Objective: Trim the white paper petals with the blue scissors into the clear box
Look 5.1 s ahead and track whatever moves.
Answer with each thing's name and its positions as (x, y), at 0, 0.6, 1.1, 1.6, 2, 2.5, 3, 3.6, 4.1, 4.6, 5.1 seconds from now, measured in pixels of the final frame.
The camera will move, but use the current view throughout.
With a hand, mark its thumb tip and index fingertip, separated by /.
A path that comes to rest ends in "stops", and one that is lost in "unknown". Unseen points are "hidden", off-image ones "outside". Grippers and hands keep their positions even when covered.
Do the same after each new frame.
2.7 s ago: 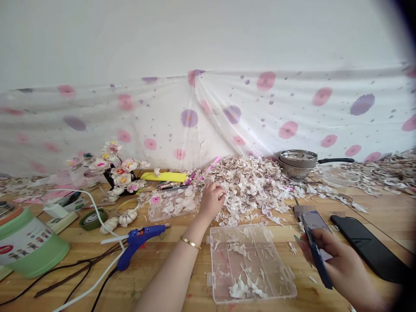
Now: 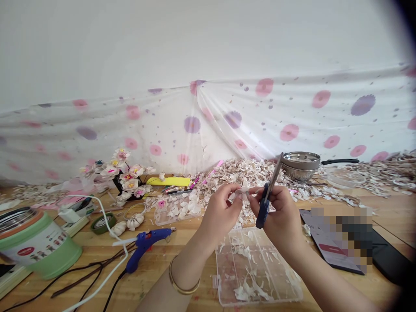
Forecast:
blue-handled scissors: (267, 194) (278, 185) (281, 186) (281, 187) (283, 184) (252, 204) (266, 217) (271, 220) (269, 220) (271, 202) (306, 173)
white papery petal: (244, 190) (244, 188) (245, 193) (244, 194) (243, 195) (225, 187) (226, 197) (229, 197) (232, 197) (231, 195) hidden
left hand: (242, 194)/(244, 188) (243, 194)/(240, 193) (247, 200)/(240, 190) (246, 199)/(242, 193) (244, 198)/(241, 192) (226, 187)/(220, 184) (227, 196)/(226, 192) (229, 196)/(227, 200) (232, 198)/(230, 203) (229, 197)/(228, 204) (216, 201)/(211, 192)
right hand: (249, 197)/(259, 194) (251, 194)/(263, 191) (252, 198)/(263, 194) (253, 199)/(264, 196) (254, 196)/(266, 193) (247, 221)/(239, 213) (277, 245)/(259, 234) (278, 248)/(257, 217) (276, 251)/(246, 218) (274, 226)/(266, 218) (289, 178)/(293, 185)

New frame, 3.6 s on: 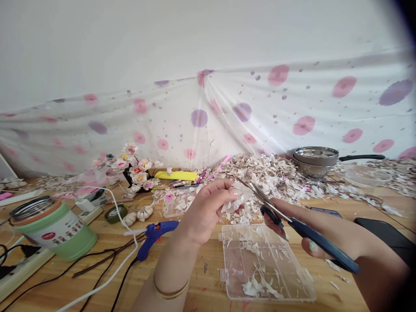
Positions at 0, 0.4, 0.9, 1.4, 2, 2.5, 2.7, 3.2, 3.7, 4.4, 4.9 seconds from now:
blue-handled scissors: (286, 218) (282, 218) (286, 199) (327, 169) (299, 208) (283, 183) (276, 184) (278, 182) (259, 183) (258, 185) (283, 170)
white papery petal: hidden hidden hidden hidden hidden hidden hidden hidden (249, 194) (240, 188) (229, 187)
left hand: (241, 192)/(237, 195) (243, 194)/(241, 199) (240, 192)/(238, 200) (223, 196)/(219, 187) (231, 210)/(231, 213) (238, 212)/(234, 216) (240, 213)/(236, 216) (242, 214)/(240, 217) (251, 194)/(248, 181) (244, 190)/(239, 193) (229, 191)/(229, 190)
right hand: (294, 249)/(270, 214) (291, 251)/(258, 215) (290, 225)/(279, 216) (306, 174)/(310, 181) (288, 210)/(303, 221) (277, 184)/(278, 185) (268, 186)/(269, 186) (270, 182)/(270, 183) (251, 193)/(254, 189) (249, 194)/(253, 193) (274, 179)/(277, 179)

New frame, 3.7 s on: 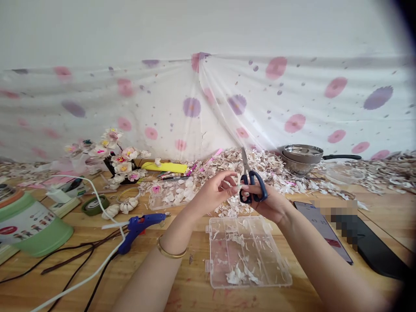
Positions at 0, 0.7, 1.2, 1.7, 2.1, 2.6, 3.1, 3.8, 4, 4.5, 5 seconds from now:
blue-handled scissors: (249, 177) (248, 179) (273, 165) (278, 188) (281, 199) (267, 195) (263, 194) (270, 196) stops
clear plastic compartment box: (247, 250) (247, 250) (247, 250) (247, 250) (248, 253) (248, 288) (249, 297) stops
white papery petal: (238, 187) (230, 181) (219, 180) hidden hidden hidden hidden hidden hidden hidden hidden
white papery petal: hidden hidden hidden hidden hidden hidden hidden (228, 210) (232, 206) (232, 200) (234, 199)
left hand: (240, 188)/(238, 175) (234, 184)/(228, 186) (218, 184)/(218, 183) (217, 212)/(212, 209) (220, 227)/(216, 221) (212, 241)/(218, 245) (210, 245)/(217, 251) (217, 213)/(223, 211) (226, 214)/(228, 211) (229, 206)/(230, 208) (234, 201)/(231, 204)
right hand: (241, 187)/(244, 183) (239, 188)/(242, 186) (264, 173)/(267, 173) unknown

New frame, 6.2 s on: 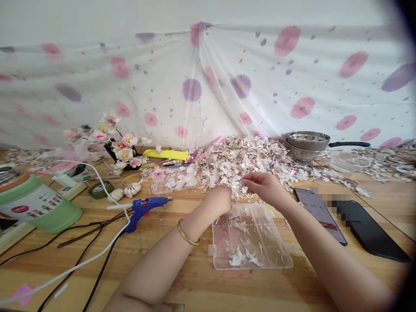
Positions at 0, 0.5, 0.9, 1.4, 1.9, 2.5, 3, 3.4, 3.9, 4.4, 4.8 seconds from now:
blue-handled scissors: (271, 181) (271, 181) (271, 181) (271, 181) (271, 181) (267, 182) (268, 182) (291, 184) (254, 168) (249, 171) (252, 181)
clear plastic compartment box: (250, 236) (250, 236) (250, 236) (250, 236) (251, 238) (241, 226) stops
white papery petal: (240, 179) (246, 171) (245, 173) (242, 171) (237, 166) (237, 165) (239, 167) (236, 164) (216, 148) (210, 148) (223, 150)
left hand: (230, 204)/(232, 201) (247, 176)/(245, 176) (243, 173)/(244, 174) (239, 171)/(238, 175) (234, 168)/(233, 173) (232, 167)/(232, 172) (235, 169)/(233, 174) (231, 167)/(230, 172) (212, 154)/(215, 158) (206, 153)/(208, 156) (218, 156)/(219, 158)
right hand: (243, 182)/(242, 185) (250, 173)/(248, 176) (248, 174)/(247, 177) (245, 183)/(245, 185) (246, 235)/(244, 223) (263, 187)/(268, 188) (268, 186)/(273, 187) (282, 184)/(291, 189) (248, 175)/(245, 175) (258, 167)/(245, 179) (234, 190)/(238, 192)

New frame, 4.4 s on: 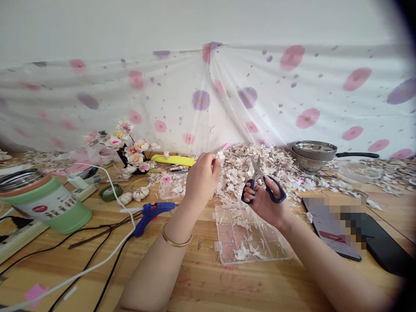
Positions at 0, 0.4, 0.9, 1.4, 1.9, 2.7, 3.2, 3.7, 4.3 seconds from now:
blue-handled scissors: (260, 180) (267, 190) (266, 198) (264, 201) (264, 197) (269, 199) (269, 198) (266, 197) (263, 198)
white papery petal: (220, 156) (233, 159) (238, 159) (241, 160) (243, 160) (241, 158) (237, 156) (234, 154) (230, 154)
left hand: (216, 160)/(218, 164) (228, 164)/(229, 166) (233, 167)/(235, 168) (235, 168)/(238, 167) (237, 169)/(240, 169) (243, 166)/(240, 166) (239, 163)/(236, 164) (238, 162)/(234, 162) (234, 161)/(231, 161)
right hand: (266, 176)/(254, 187) (244, 198)/(247, 200) (241, 204)/(245, 205) (238, 205)/(243, 212) (241, 204)/(246, 211) (242, 204)/(250, 214) (241, 204)/(250, 217) (241, 203)/(252, 220) (237, 207)/(250, 218)

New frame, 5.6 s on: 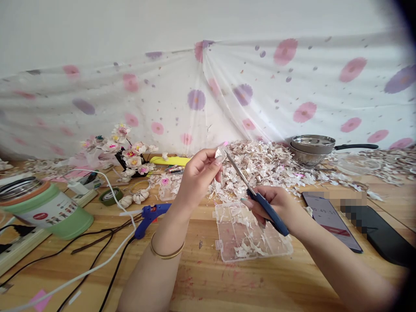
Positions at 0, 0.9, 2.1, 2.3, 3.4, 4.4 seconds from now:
blue-handled scissors: (252, 191) (270, 194) (265, 194) (265, 194) (273, 192) (270, 183)
white papery petal: (220, 153) (226, 156) (239, 166) (242, 170) (239, 176) (240, 176)
left hand: (224, 159)/(223, 159) (227, 162)/(226, 161) (240, 173)/(238, 172) (243, 175)/(241, 172) (241, 178)/(238, 185) (242, 178)/(239, 176)
right hand: (241, 204)/(258, 211) (279, 212)/(267, 212) (266, 207)/(259, 211) (266, 204)/(260, 209) (274, 207)/(282, 211) (275, 189)/(262, 197)

